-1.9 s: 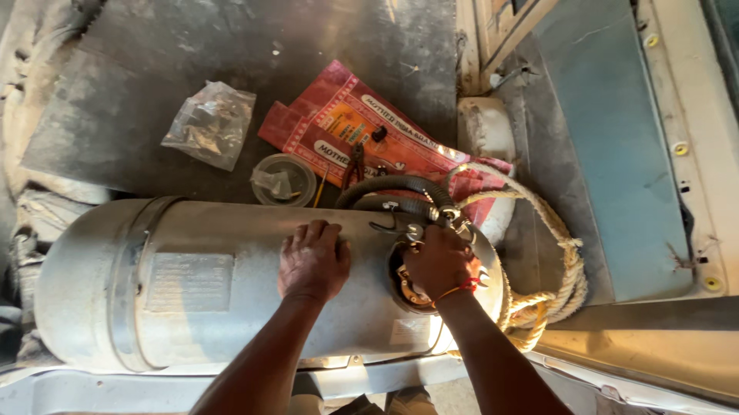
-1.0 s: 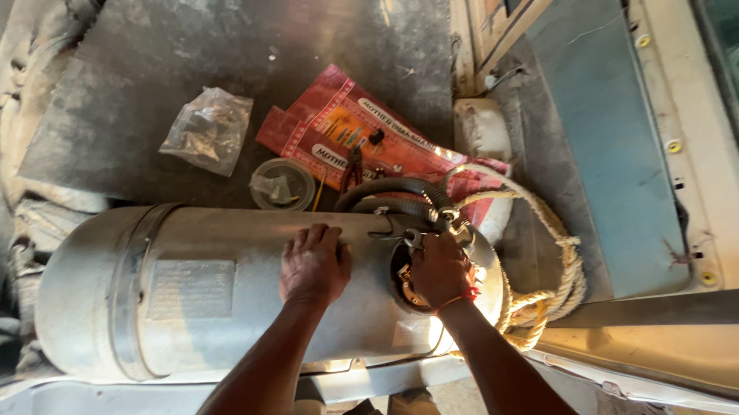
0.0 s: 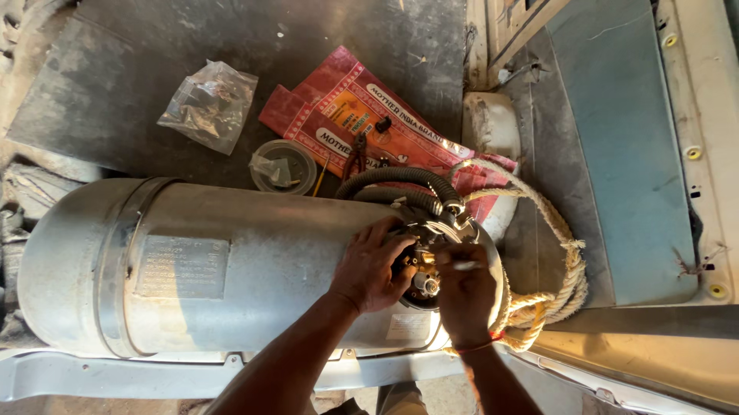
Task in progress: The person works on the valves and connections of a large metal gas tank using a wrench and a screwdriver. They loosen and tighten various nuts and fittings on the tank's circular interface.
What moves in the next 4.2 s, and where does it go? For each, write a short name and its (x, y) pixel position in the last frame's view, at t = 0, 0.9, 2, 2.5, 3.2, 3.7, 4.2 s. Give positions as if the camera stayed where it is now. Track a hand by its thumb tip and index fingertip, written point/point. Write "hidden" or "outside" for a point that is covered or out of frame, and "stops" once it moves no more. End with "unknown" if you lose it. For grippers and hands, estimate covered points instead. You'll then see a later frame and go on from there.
steel open-ended wrench: (453, 264) (464, 249) (472, 242) (462, 255) (464, 244) (405, 283) (464, 249)
right hand: (442, 255)/(446, 253) (463, 244)/(457, 238) (465, 240)/(461, 232) (454, 250)/(460, 246) (489, 233)/(480, 233) (403, 289)/(406, 276) (468, 248)/(460, 246)

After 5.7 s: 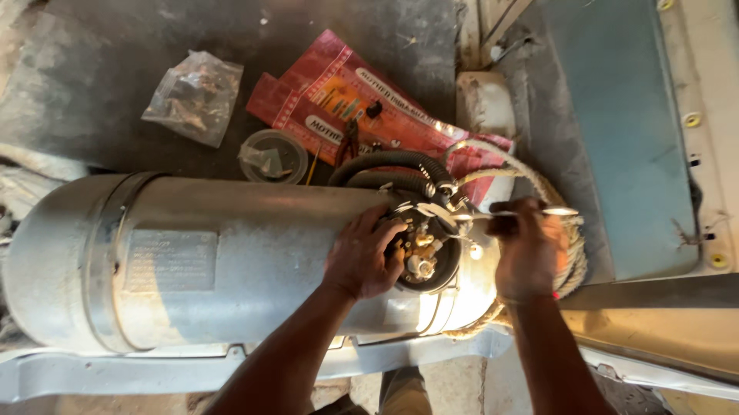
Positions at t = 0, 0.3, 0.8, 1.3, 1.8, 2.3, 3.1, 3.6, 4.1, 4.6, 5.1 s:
steel open-ended wrench: (514, 213) (486, 261) (531, 247) (501, 228) (499, 228) (500, 228) (498, 231) stops
left hand: (396, 252)/(401, 222) (397, 254)/(402, 225) (396, 226)/(417, 217) (409, 217)/(411, 210) (410, 220)/(410, 213) (408, 219)/(406, 213) (413, 219)/(408, 215) (409, 216)/(410, 213) (419, 217)/(423, 212) (406, 217)/(405, 212) (408, 220)/(402, 214)
right hand: (525, 203)/(516, 206) (501, 247)/(489, 250) (519, 237)/(510, 244) (490, 222)/(499, 233) (488, 221)/(496, 235) stops

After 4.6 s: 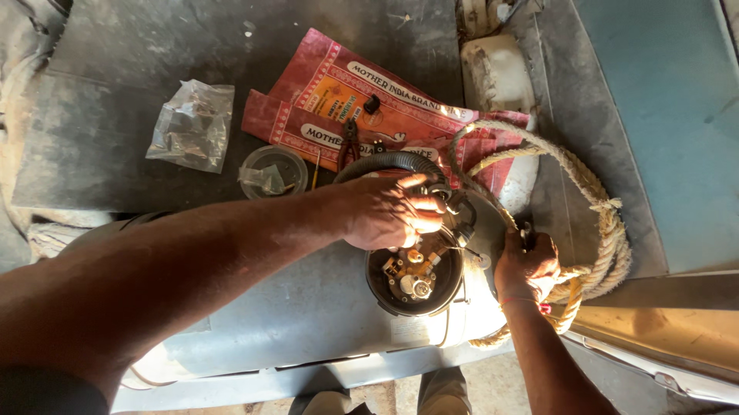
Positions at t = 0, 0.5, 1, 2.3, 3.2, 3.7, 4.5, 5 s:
steel open-ended wrench: (525, 235) (529, 237) (529, 237) (528, 234) (529, 233) (530, 234) (294, 243) (307, 248)
left hand: (400, 241)/(400, 235) (403, 245)/(397, 236) (410, 243)/(409, 234) (416, 242)/(416, 234) (416, 241)/(418, 233) (412, 221)/(416, 202) (296, 255)/(300, 245) (300, 256)/(305, 247)
right hand: (510, 228)/(523, 243) (512, 230)/(523, 245) (511, 229)/(525, 245) (513, 227)/(526, 242) (512, 226)/(525, 241) (515, 232)/(529, 242) (401, 244)/(420, 233) (392, 245)/(405, 249)

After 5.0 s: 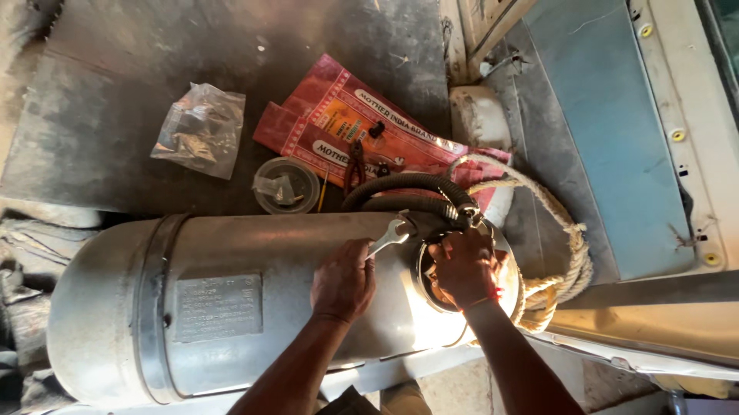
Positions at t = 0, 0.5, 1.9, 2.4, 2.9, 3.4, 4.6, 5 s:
steel open-ended wrench: (376, 246) (381, 239) (533, 258) (483, 263) (488, 247) (479, 257) (502, 244) (470, 272)
left hand: (372, 252)/(372, 245) (375, 248)/(373, 238) (438, 285)/(442, 244) (436, 280)/(435, 238) (434, 280)/(436, 237) stops
right hand: (431, 248)/(444, 251) (441, 238)/(449, 236) (550, 246)/(548, 241) (484, 258)/(492, 255) (501, 243)/(474, 245) (479, 252)/(474, 250) (493, 253)/(495, 230) (459, 264)/(459, 260)

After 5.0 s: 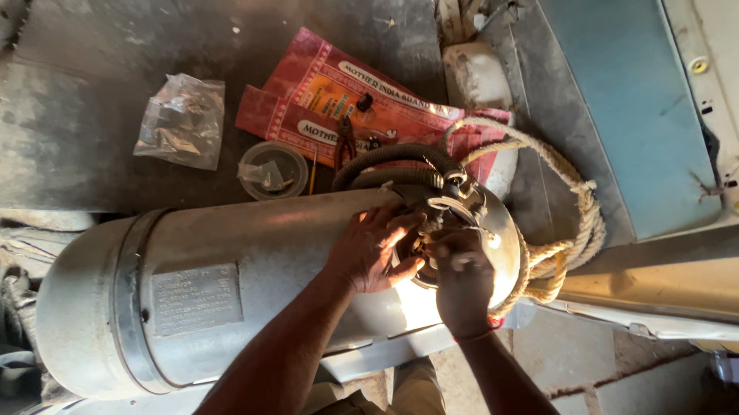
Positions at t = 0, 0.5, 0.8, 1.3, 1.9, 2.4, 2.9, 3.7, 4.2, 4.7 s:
steel open-ended wrench: (450, 254) (469, 218) (484, 230) (445, 257) (432, 274) (502, 218) (409, 277) (416, 279) (466, 242) (544, 204)
right hand: (437, 246)/(438, 242) (475, 214)/(465, 215) (492, 228)/(481, 228) (434, 251)/(433, 241) (419, 261)/(424, 255) (504, 217)/(499, 219) (410, 273)/(407, 257) (409, 271)/(413, 261) (466, 243)/(464, 234) (575, 205)/(546, 206)

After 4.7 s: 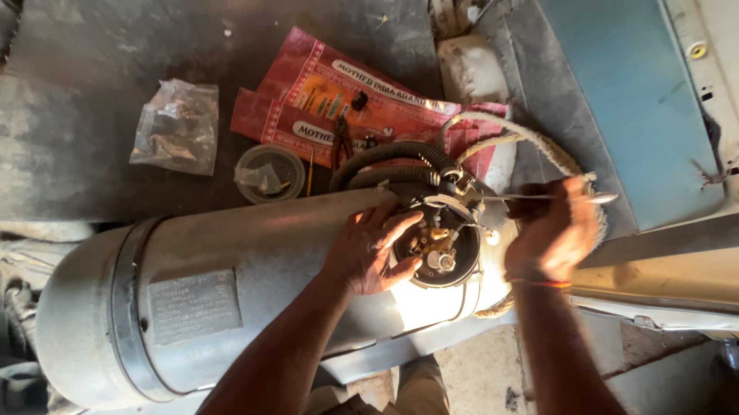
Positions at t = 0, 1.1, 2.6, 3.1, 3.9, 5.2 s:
steel open-ended wrench: (543, 198) (424, 210) (430, 206) (429, 203) (428, 204) (435, 214)
left hand: (414, 265)/(415, 212) (350, 250)/(332, 203) stops
right hand: (575, 198)/(545, 200) (410, 218)/(429, 213) (423, 221)/(445, 189) (424, 223)/(443, 190) (415, 228)/(438, 191) (414, 226)/(443, 207)

